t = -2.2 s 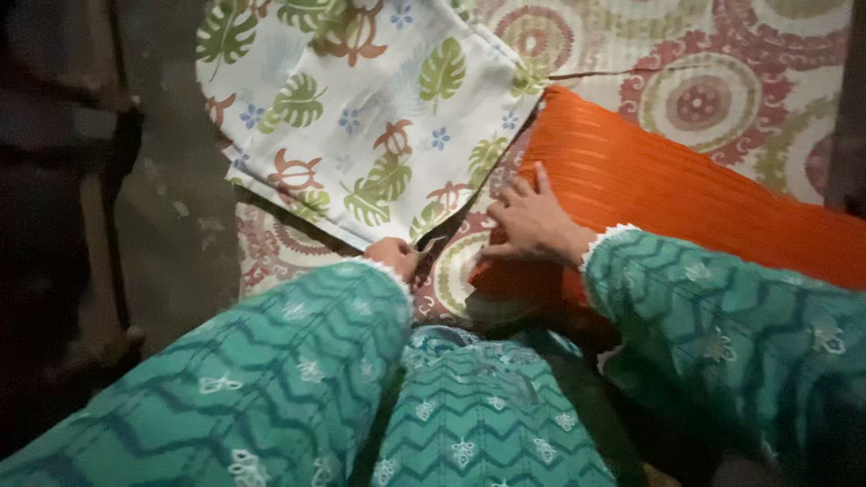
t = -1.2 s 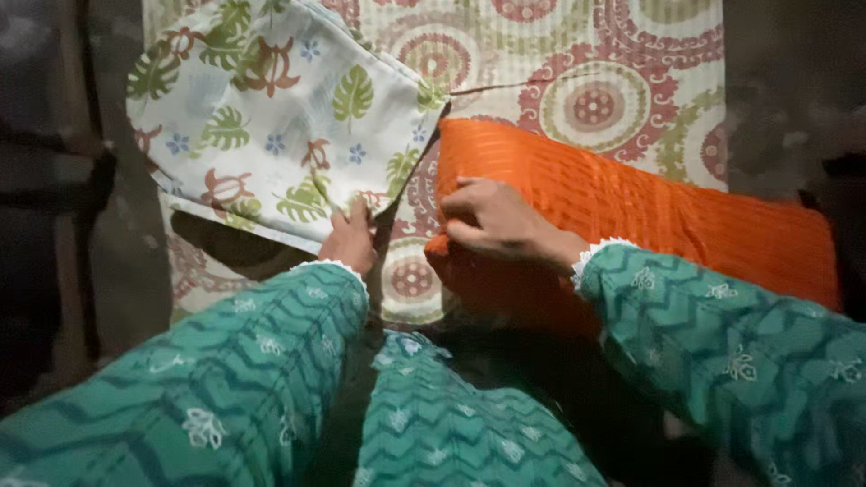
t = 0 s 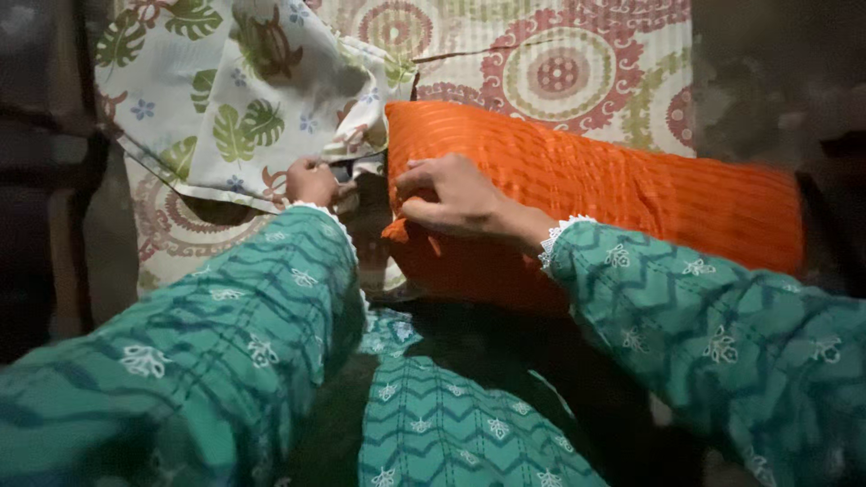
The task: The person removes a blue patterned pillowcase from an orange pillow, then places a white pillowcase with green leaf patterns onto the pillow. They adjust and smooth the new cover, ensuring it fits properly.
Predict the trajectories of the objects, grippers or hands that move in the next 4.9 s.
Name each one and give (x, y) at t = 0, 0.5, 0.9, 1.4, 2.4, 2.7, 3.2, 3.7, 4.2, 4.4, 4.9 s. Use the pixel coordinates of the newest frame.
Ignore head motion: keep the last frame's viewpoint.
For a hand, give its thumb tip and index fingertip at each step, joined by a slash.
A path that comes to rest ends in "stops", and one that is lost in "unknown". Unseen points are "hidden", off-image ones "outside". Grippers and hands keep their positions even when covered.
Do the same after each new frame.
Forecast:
orange striped pillow: (590, 203) (583, 206) (588, 186) (589, 171) (604, 175) (609, 181) (602, 250) (582, 262) (637, 233) (646, 236) (643, 203)
white leaf-patterned pillowcase: (250, 101) (243, 94) (262, 92) (288, 114) (291, 116) (296, 123) (284, 136) (266, 110) (285, 79) (311, 82) (350, 107)
left hand: (327, 163)/(329, 160) (337, 125)/(332, 136) (395, 162)/(382, 152) (411, 236)/(404, 213) (433, 215)/(416, 208) (434, 219)/(403, 199) (444, 184)/(418, 176) (429, 148)/(411, 134) (462, 118)/(456, 110) (502, 141)/(488, 133) (528, 146)/(512, 140)
right hand: (408, 208)/(405, 195) (414, 233)/(400, 222) (416, 191)/(406, 188) (422, 148)/(413, 140) (415, 177)/(433, 135) (420, 194)/(437, 152) (520, 157)/(531, 153) (508, 161)/(527, 174) (520, 158)/(521, 170) (523, 161)/(523, 169) (534, 146)/(545, 146)

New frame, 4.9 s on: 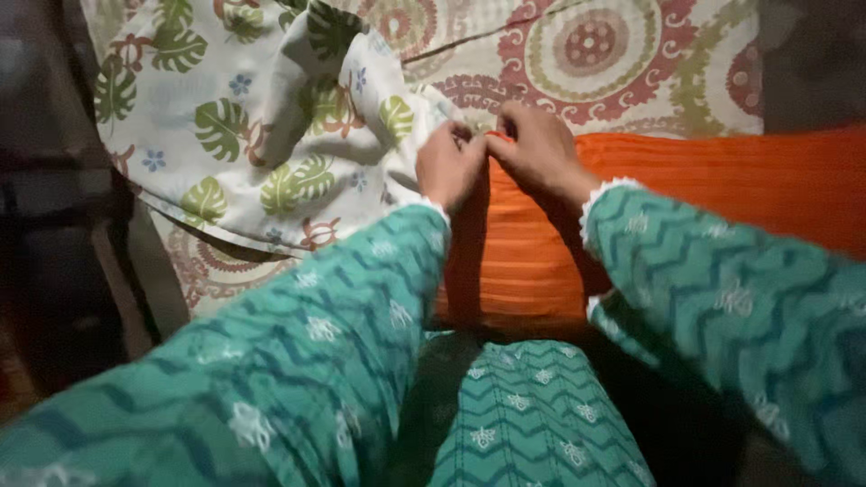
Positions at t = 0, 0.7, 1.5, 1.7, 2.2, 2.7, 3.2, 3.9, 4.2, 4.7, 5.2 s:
orange striped pillow: (622, 183) (573, 193) (546, 164) (538, 142) (537, 128) (540, 149) (570, 194) (590, 218) (592, 212) (571, 185) (530, 163)
white leaf-patterned pillowcase: (277, 129) (259, 128) (252, 133) (230, 121) (217, 105) (240, 115) (263, 123) (252, 94) (287, 100) (290, 130) (277, 120)
left hand: (484, 136)/(467, 129) (374, 223)/(357, 212) (329, 183)/(325, 183) (342, 165)/(346, 167) (345, 96)/(351, 104) (366, 140)/(360, 153) (419, 178)/(385, 146) (448, 108)/(436, 98) (498, 118)/(483, 118) (413, 227)/(392, 213) (382, 234)/(353, 235)
right hand: (492, 133)/(506, 130) (400, 273)/(392, 249) (405, 184)/(388, 127) (406, 114)/(405, 53) (401, 148)/(397, 88) (408, 213)/(396, 147) (482, 129)/(508, 114) (491, 135)/(506, 133) (507, 124)/(524, 115) (436, 235)/(430, 211) (412, 196)/(381, 161)

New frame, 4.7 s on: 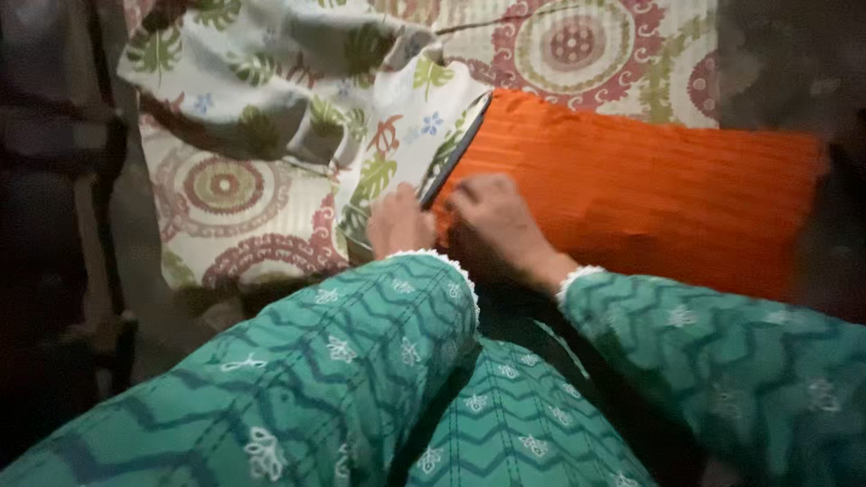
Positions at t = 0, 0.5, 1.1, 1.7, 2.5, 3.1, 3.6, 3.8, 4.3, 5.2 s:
orange striped pillow: (595, 189) (555, 164) (622, 162) (584, 178) (581, 230) (585, 236) (577, 230) (574, 232) (572, 209) (558, 208)
white leaf-patterned pillowcase: (318, 101) (299, 93) (348, 64) (327, 99) (348, 123) (317, 88) (352, 78) (354, 77) (368, 77) (359, 83)
left hand: (426, 216)/(407, 199) (389, 222)/(359, 220) (498, 177)/(490, 180) (463, 156)/(428, 144) (470, 135)/(452, 130) (460, 124)/(450, 111) (538, 121)/(529, 122) (533, 118)/(516, 125) (498, 116)/(496, 119) (443, 79)/(428, 62)
right hand: (454, 224)/(452, 199) (431, 185)/(409, 144) (504, 159)/(538, 80) (481, 211)/(474, 177) (514, 145)/(543, 120) (526, 137)/(544, 132) (516, 97)/(515, 112) (509, 116)/(510, 114) (525, 85)/(524, 97) (517, 99)/(531, 89)

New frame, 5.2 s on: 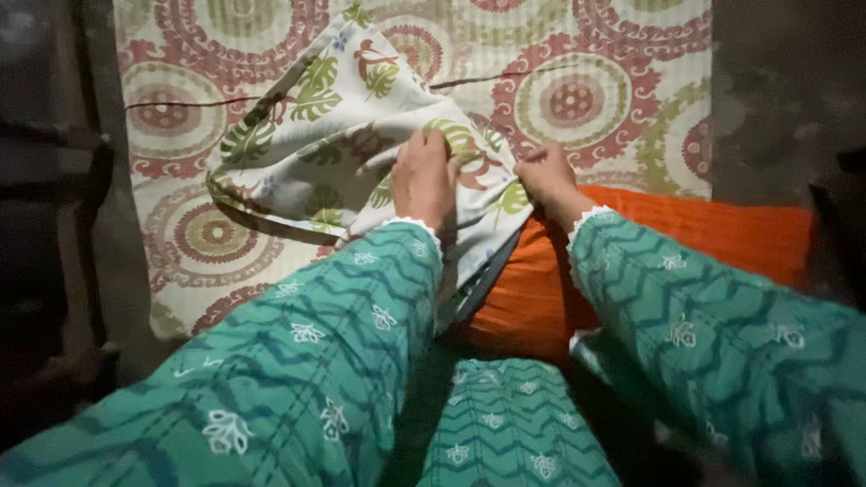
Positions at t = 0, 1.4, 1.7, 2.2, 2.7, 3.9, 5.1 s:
orange striped pillow: (562, 271) (568, 265) (584, 271) (574, 274) (570, 269) (604, 243) (607, 233)
white leaf-patterned pillowcase: (372, 156) (398, 173) (414, 171) (437, 177) (441, 187) (434, 163) (444, 151)
left hand: (455, 161)/(441, 145) (468, 206)/(456, 207) (463, 200)/(459, 195) (452, 204)/(446, 189) (471, 219)/(466, 202) (374, 222)/(347, 206) (439, 197)/(461, 222)
right hand: (520, 167)/(533, 158) (516, 161)/(516, 168) (520, 171)/(515, 171) (533, 158)/(526, 159) (522, 158)/(519, 158) (432, 286)/(410, 247) (528, 195)/(512, 174)

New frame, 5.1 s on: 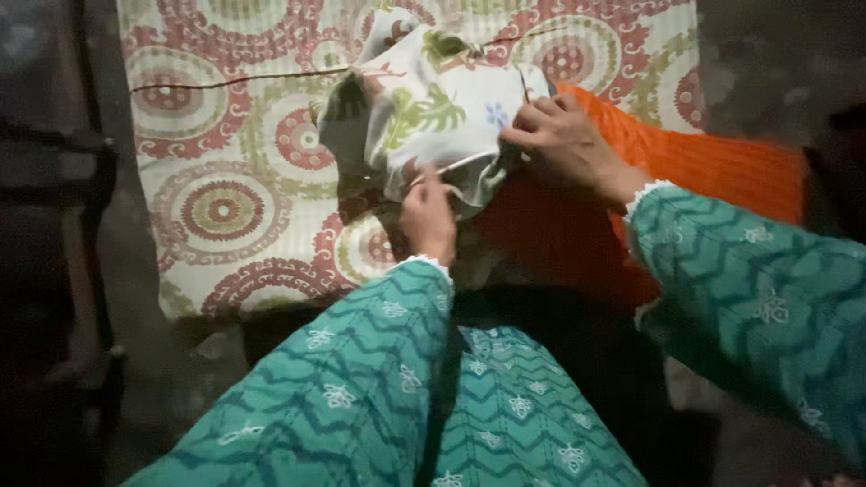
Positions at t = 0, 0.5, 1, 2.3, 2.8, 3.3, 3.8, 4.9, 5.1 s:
orange striped pillow: (595, 189) (590, 185) (605, 203) (599, 178) (603, 177) (604, 171) (603, 167) (574, 155) (567, 156)
white leaf-patterned pillowcase: (433, 115) (431, 127) (449, 130) (449, 129) (425, 118) (440, 128) (437, 151) (434, 156) (429, 152)
left hand: (431, 161)/(452, 189) (375, 180)/(393, 189) (502, 193)/(496, 207) (388, 142)/(375, 137) (300, 95)/(304, 103) (416, 180)/(406, 191) (444, 258)/(424, 255) (464, 269)/(450, 266) (451, 258)/(432, 256)
right hand: (517, 157)/(501, 135) (467, 160)/(511, 142) (538, 163)/(550, 167) (448, 149)/(507, 116) (451, 169)/(489, 131) (484, 150)/(502, 139) (480, 149)/(500, 135) (486, 202)/(446, 181) (500, 187)/(474, 164)

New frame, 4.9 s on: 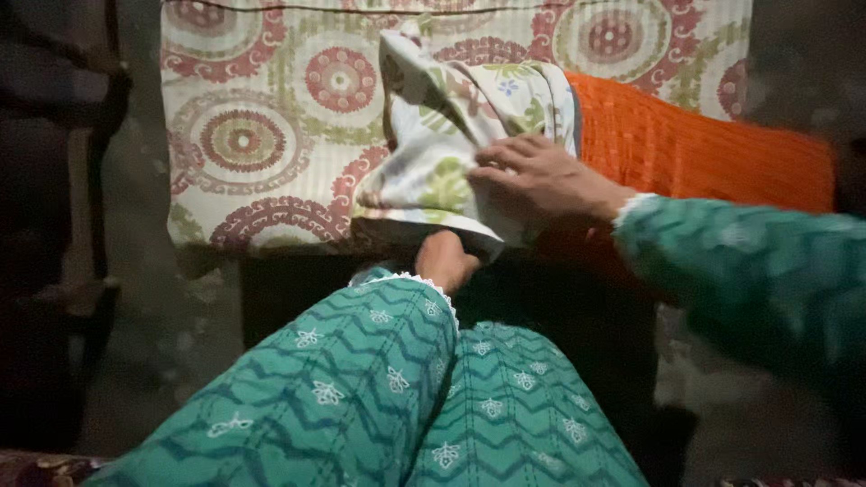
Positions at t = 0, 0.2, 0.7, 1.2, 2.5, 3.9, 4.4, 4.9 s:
orange striped pillow: (616, 162) (607, 162) (622, 154) (639, 198) (637, 201) (601, 185) (577, 180) (608, 185)
white leaf-patterned pillowcase: (460, 142) (455, 136) (465, 122) (477, 138) (451, 142) (454, 128) (442, 119) (458, 136)
left hand: (476, 263)/(461, 257) (463, 250)/(444, 245) (434, 192)/(408, 181) (475, 237)/(452, 228) (532, 151)/(516, 115) (503, 139)/(486, 137) (412, 187)/(414, 203) (485, 223)/(489, 233)
right hand: (512, 199)/(473, 173) (528, 185)/(504, 158) (545, 198)/(489, 155) (563, 177)/(513, 147) (556, 139)/(547, 119) (550, 80)/(561, 82) (503, 150)/(473, 104) (554, 138)/(511, 67)

